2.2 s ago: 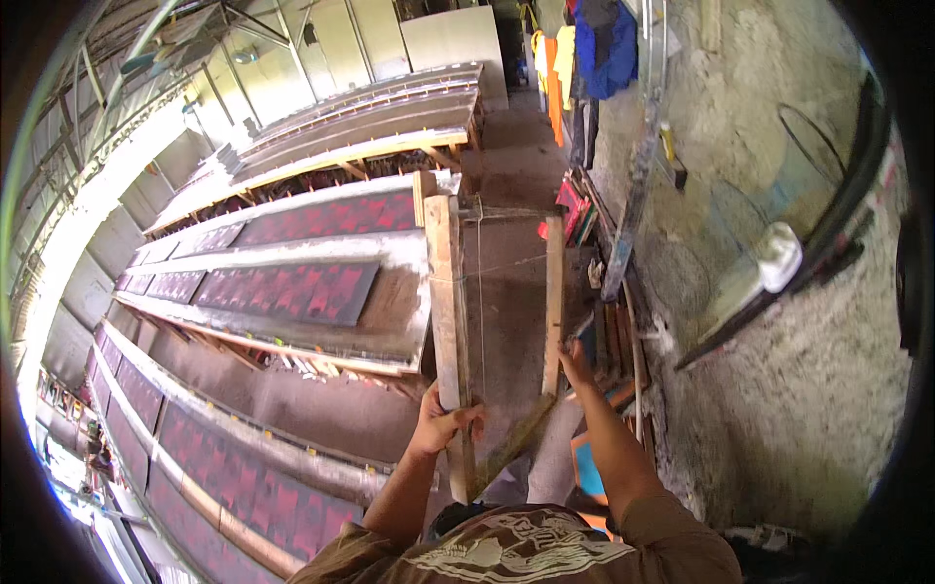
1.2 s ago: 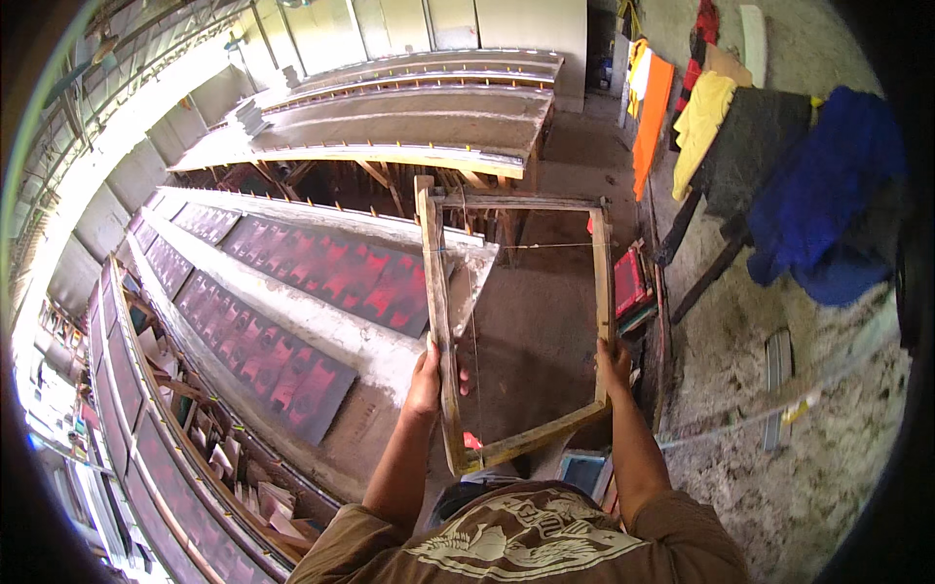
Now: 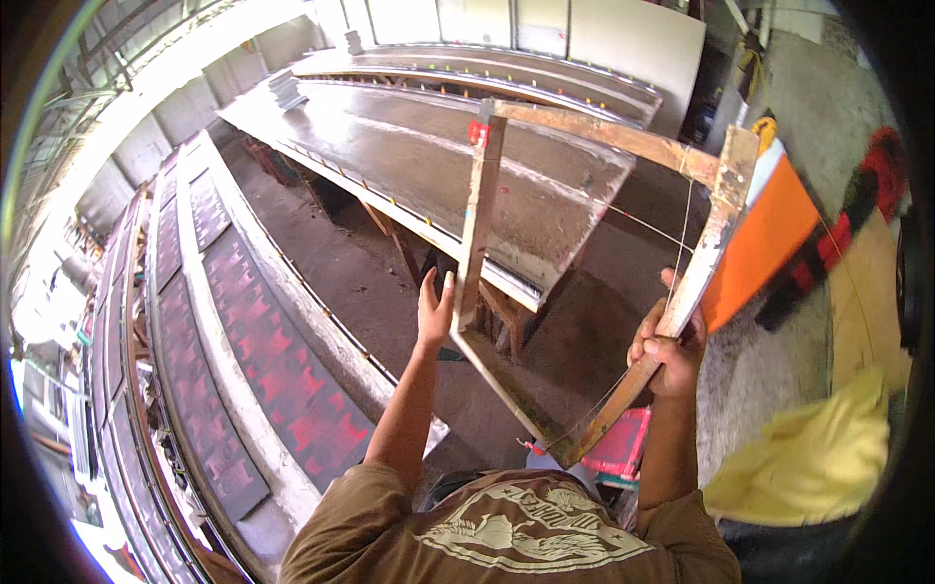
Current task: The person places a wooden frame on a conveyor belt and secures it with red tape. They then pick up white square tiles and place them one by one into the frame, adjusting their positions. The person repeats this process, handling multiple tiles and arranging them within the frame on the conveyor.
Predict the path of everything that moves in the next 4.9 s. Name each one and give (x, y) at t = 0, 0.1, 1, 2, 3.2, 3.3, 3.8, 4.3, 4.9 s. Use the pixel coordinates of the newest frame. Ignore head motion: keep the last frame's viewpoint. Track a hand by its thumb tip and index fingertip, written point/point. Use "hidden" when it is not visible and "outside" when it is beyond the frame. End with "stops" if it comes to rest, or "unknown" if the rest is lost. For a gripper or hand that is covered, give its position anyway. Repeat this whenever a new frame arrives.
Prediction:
wooden frame with strings: (587, 270) (583, 251) (466, 143) (378, 131) (329, 126) (328, 124) (315, 119) stops
left hand: (448, 282)/(439, 271) (444, 271)/(447, 270) (367, 203)/(377, 215) (308, 175)/(320, 185) (284, 152)/(291, 164) (286, 150)/(293, 162) (280, 140)/(286, 146) (274, 138)/(279, 144) (284, 127)/(285, 135)
right hand: (651, 343)/(663, 274) (662, 308)/(664, 244) (545, 164)/(552, 159) (422, 145)/(444, 125) (353, 127)/(368, 113) (352, 123)/(366, 108) (332, 118)/(350, 106) (324, 127)/(340, 118) (316, 126)/(333, 117)

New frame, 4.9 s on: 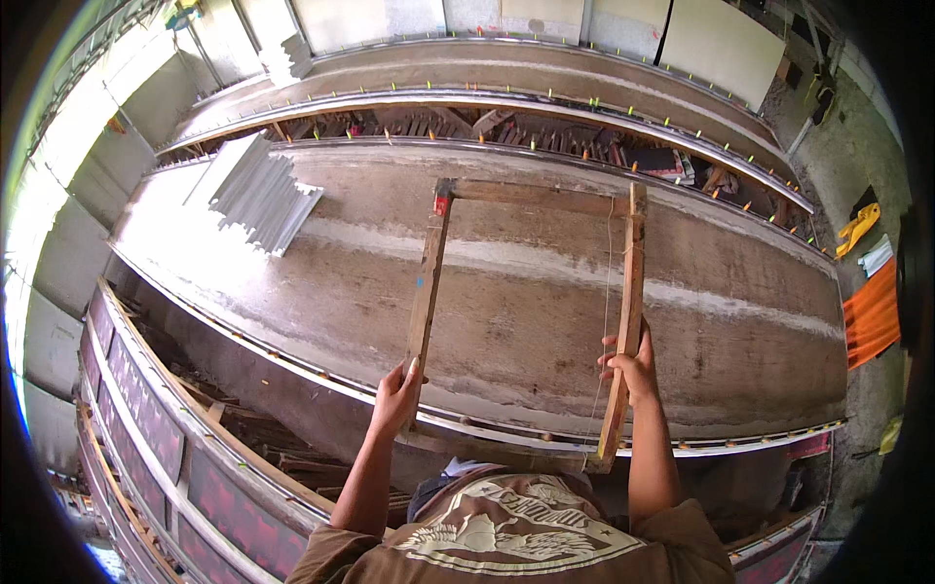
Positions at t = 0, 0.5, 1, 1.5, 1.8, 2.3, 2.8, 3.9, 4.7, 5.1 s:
wooden frame with strings: (526, 321) (421, 302) (353, 275) (260, 224) (200, 214) (215, 221) (215, 229) (218, 222) (193, 224) (175, 237)
bunch of white sheets: (229, 172) (229, 172) (229, 172) (229, 172) (229, 172) (231, 172) (239, 172) (225, 178) (178, 179) (173, 194)
left hand: (417, 364)/(423, 378) (341, 338)/(334, 324) (288, 317)/(279, 277) (217, 282)/(209, 261) (183, 279)/(180, 275) (176, 279)/(175, 279) (180, 274)/(180, 272) (185, 257)/(185, 255) (167, 261)/(167, 260) (155, 268)/(155, 268)
right hand: (614, 359)/(631, 313) (514, 328)/(528, 287) (431, 319)/(460, 276) (314, 274)/(341, 226) (212, 229)/(237, 199) (236, 191)/(259, 184) (246, 189)/(267, 189) (228, 199)/(251, 206) (185, 203)/(189, 187) (177, 215)/(181, 203)

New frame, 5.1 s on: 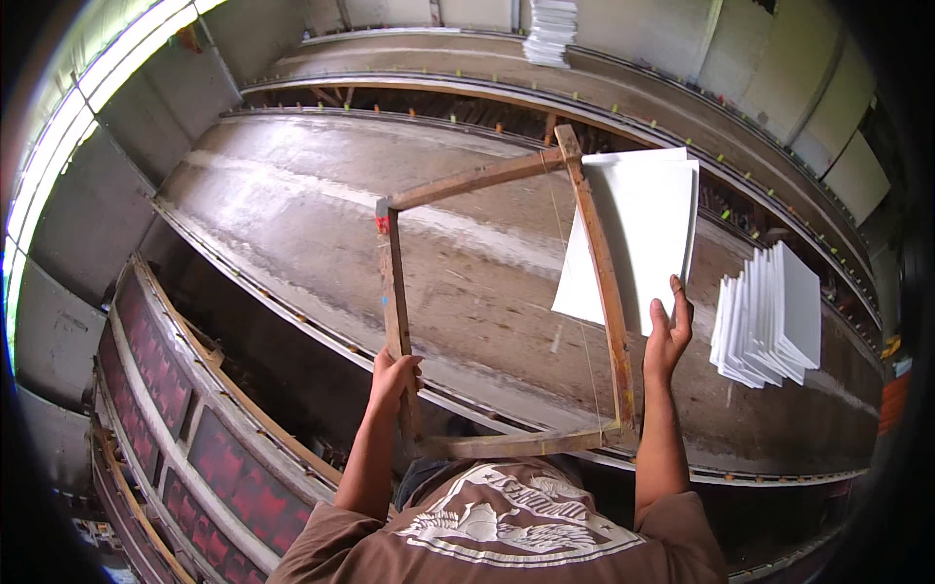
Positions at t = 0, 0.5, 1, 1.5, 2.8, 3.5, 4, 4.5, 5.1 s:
wooden frame with strings: (504, 299) (446, 303) (380, 275) (315, 254) (224, 220) (201, 200) (193, 195) (187, 188) (185, 183)
bunch of white sheets: (633, 238) (551, 230) (474, 213) (391, 194) (267, 183) (231, 168) (224, 167) (226, 170) (216, 174)
left hand: (419, 358)/(411, 353) (373, 349)/(365, 346) (317, 320)/(314, 315) (265, 296)/(263, 293) (195, 257)/(194, 255) (176, 231)/(177, 230) (169, 221)/(169, 220) (166, 210)/(167, 210) (165, 199)/(166, 199)
right hand: (659, 302)/(672, 279) (580, 282)/(592, 261) (500, 262)/(513, 240) (413, 230)/(425, 208) (275, 195)/(281, 182) (231, 181)/(236, 169) (223, 178)/(229, 169) (222, 181)/(228, 172) (212, 188)/(212, 170)

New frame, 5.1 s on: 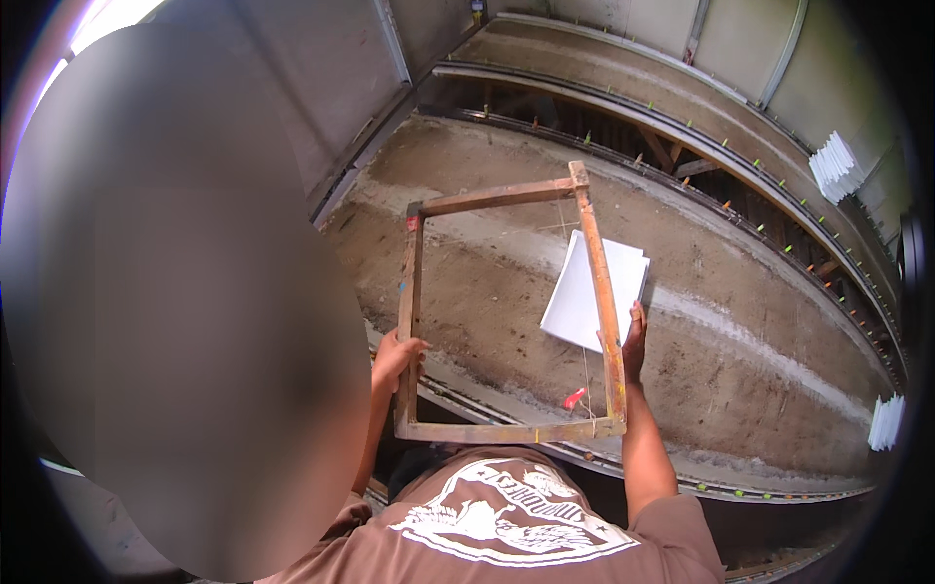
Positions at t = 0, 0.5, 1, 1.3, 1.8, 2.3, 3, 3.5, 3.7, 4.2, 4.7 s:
wooden frame with strings: (508, 310) (417, 279) (351, 178) (349, 196) (362, 230) (375, 250) (366, 255) (356, 253) (358, 250) (364, 206) (341, 190)
left hand: (425, 344)/(419, 338) (315, 247)/(336, 248) (262, 207)/(284, 195) (277, 204)/(278, 184) (309, 209)/(317, 199) (327, 220)/(332, 212) (323, 231)/(328, 226) (310, 233)/(319, 230) (310, 229)/(320, 227) (337, 205)/(353, 211) (322, 167)/(334, 185)
right hand: (605, 333)/(633, 306) (528, 293)/(547, 265) (446, 190)/(461, 184) (433, 184)/(459, 176) (428, 219)/(454, 216) (445, 244)/(465, 241) (408, 287)/(438, 282) (385, 301)/(411, 300) (390, 298)/(410, 299) (326, 202)/(365, 186) (304, 202)/(333, 175)

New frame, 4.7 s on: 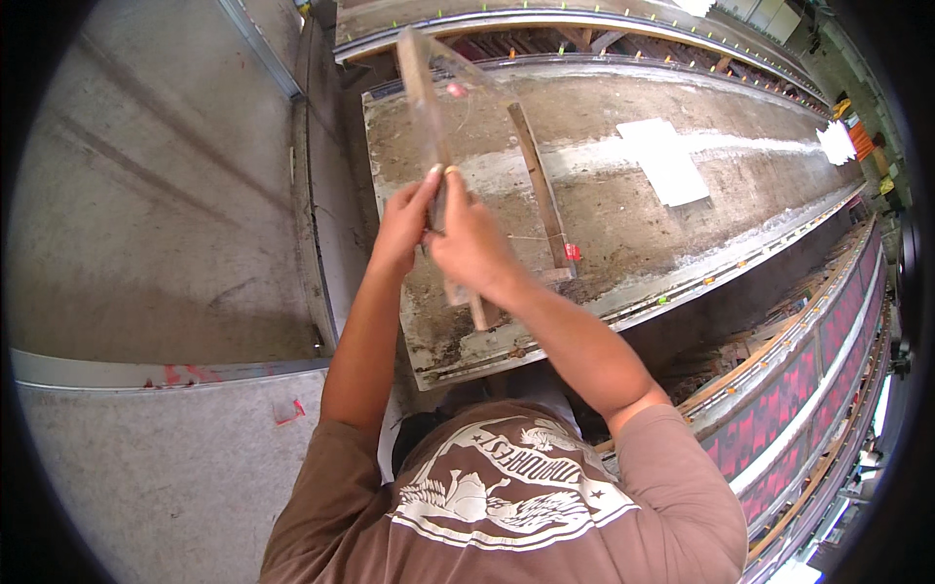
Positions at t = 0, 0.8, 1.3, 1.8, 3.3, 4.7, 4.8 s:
wooden frame with strings: (489, 182) (455, 237) (467, 238) (474, 241) (482, 255) stops
left hand: (432, 171)/(442, 192) (381, 256)/(389, 264) (390, 268)/(399, 271) (401, 282)/(402, 278) (410, 294)/(399, 286) (407, 327)/(397, 315) (406, 324)/(396, 317)
right hand: (434, 233)/(460, 172) (535, 233)/(549, 217) (557, 250)/(568, 230) (565, 261)/(578, 240) (567, 272)/(582, 252) (553, 248)/(568, 228) (548, 238)/(564, 212)

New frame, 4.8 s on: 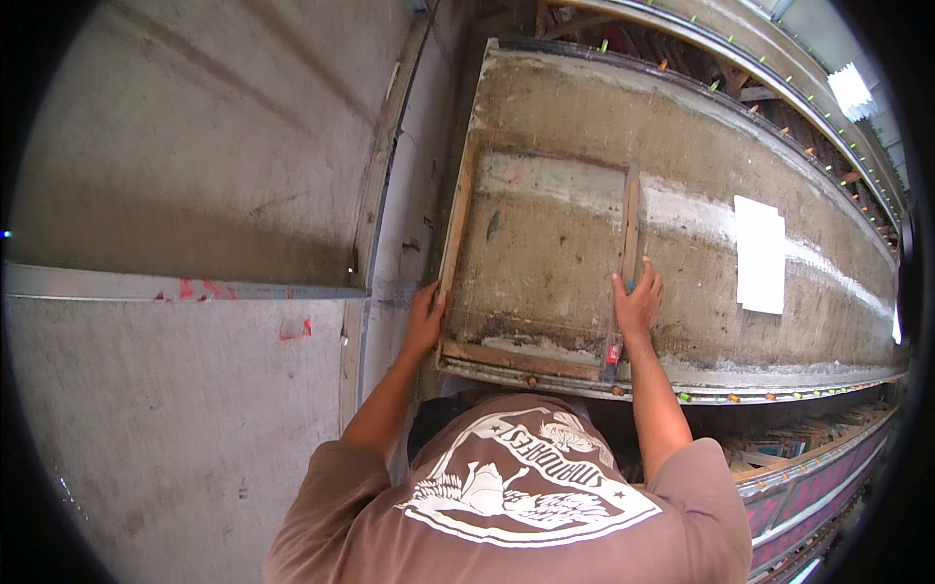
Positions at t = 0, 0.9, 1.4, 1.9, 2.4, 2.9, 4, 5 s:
wooden frame with strings: (541, 263) (560, 190) (599, 220) (603, 247) (608, 252) (613, 298) (626, 349) (626, 334)
left hand: (442, 295)/(436, 282) (429, 193)/(427, 186) (470, 233)/(460, 237) (470, 263)/(460, 259) (474, 267)/(463, 260) (452, 248)/(417, 194) (471, 198)/(473, 146) (524, 230)/(477, 172)
right hand: (616, 277)/(644, 259) (676, 193)/(699, 189) (707, 234)/(726, 225) (531, 260)/(571, 233) (505, 245)/(512, 237) (575, 236)/(573, 252) (548, 313)/(548, 311) (521, 230)/(525, 245)

